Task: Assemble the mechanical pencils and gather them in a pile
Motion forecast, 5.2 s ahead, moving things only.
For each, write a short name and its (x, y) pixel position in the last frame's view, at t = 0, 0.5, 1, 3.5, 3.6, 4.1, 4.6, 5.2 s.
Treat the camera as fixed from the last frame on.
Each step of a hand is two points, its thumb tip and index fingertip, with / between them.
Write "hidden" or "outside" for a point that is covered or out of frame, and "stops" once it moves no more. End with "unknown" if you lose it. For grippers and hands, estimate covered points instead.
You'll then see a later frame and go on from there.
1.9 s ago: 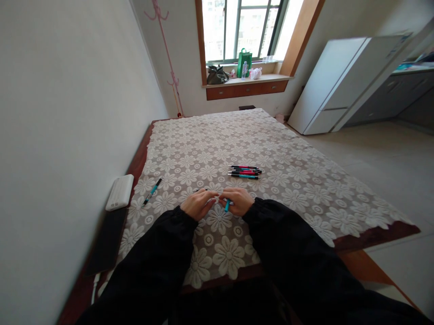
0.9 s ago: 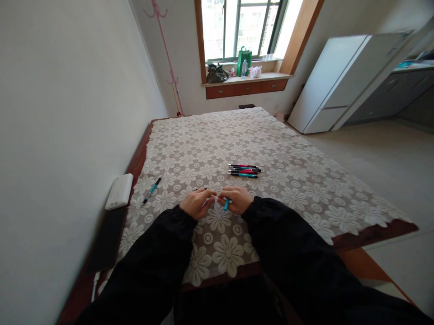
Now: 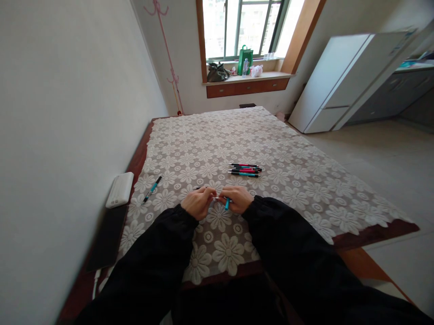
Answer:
teal mechanical pencil barrel: (228, 203) (227, 204) (228, 203) (306, 288) (240, 206) (222, 183) (222, 184) (217, 186)
left hand: (211, 198)/(214, 196) (211, 198)/(215, 197) (216, 201)/(216, 197) (211, 194)/(212, 193) (211, 194)/(211, 192) (207, 190)/(206, 189) stops
right hand: (219, 200)/(220, 203) (218, 201)/(222, 204) (219, 200)/(222, 204) (254, 283)/(211, 246) (238, 229)/(209, 204) (222, 183)/(220, 190) (220, 185)/(215, 184) (219, 188)/(211, 186)

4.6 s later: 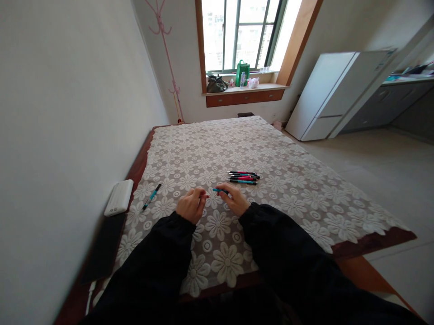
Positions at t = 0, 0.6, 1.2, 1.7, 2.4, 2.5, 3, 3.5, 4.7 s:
teal mechanical pencil barrel: (221, 190) (215, 193) (216, 195) stops

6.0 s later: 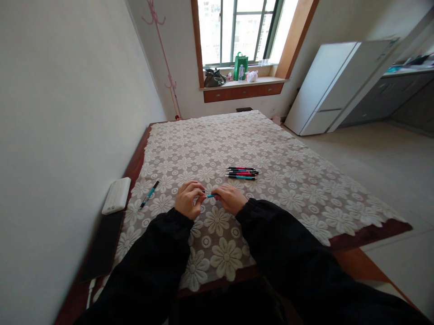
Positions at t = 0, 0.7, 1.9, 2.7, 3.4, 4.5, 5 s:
left hand: (204, 196)/(205, 198) (205, 197)/(206, 199) (207, 199)/(209, 201) (207, 198)/(207, 201) (204, 194)/(206, 195) (205, 195)/(205, 197) (205, 193)/(204, 189)

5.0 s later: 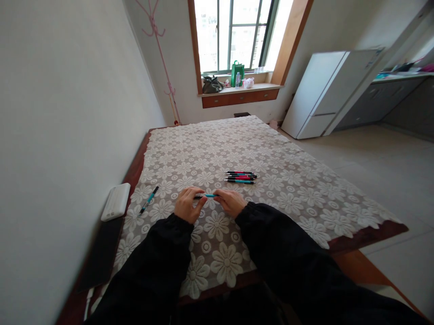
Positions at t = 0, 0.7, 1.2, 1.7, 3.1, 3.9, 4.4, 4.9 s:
black pencil grip section: (198, 198) (199, 197) (189, 188) (192, 191) (202, 195) stops
left hand: (205, 197)/(204, 193) (198, 199)/(198, 196) (187, 192)/(190, 188) (190, 193)/(193, 189) (198, 195)/(201, 195) (200, 196)/(202, 194) stops

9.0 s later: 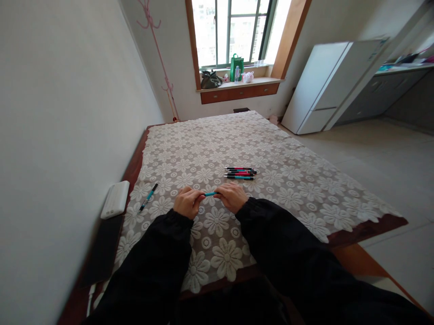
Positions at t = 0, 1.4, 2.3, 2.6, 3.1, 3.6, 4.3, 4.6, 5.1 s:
teal mechanical pencil barrel: (211, 194) (234, 179) (239, 180) stops
black pencil grip section: (204, 195) (229, 179) hidden hidden hidden hidden hidden hidden hidden
teal and black mechanical pencil: (149, 196) (147, 198) (161, 178) (187, 186) (202, 192) (208, 193) stops
left hand: (204, 196)/(205, 195) (176, 191)/(175, 183) (166, 185)/(166, 172) (186, 183)/(178, 176) (203, 195)/(196, 193) (201, 196)/(202, 193) (201, 198)/(203, 197) (200, 198)/(199, 205) (202, 196)/(202, 195)
right hand: (213, 196)/(216, 196) (234, 179)/(234, 178) (225, 186)/(224, 187) (222, 189)/(221, 190) (216, 190)/(217, 196) (217, 190)/(222, 197) (216, 192)/(221, 198) stops

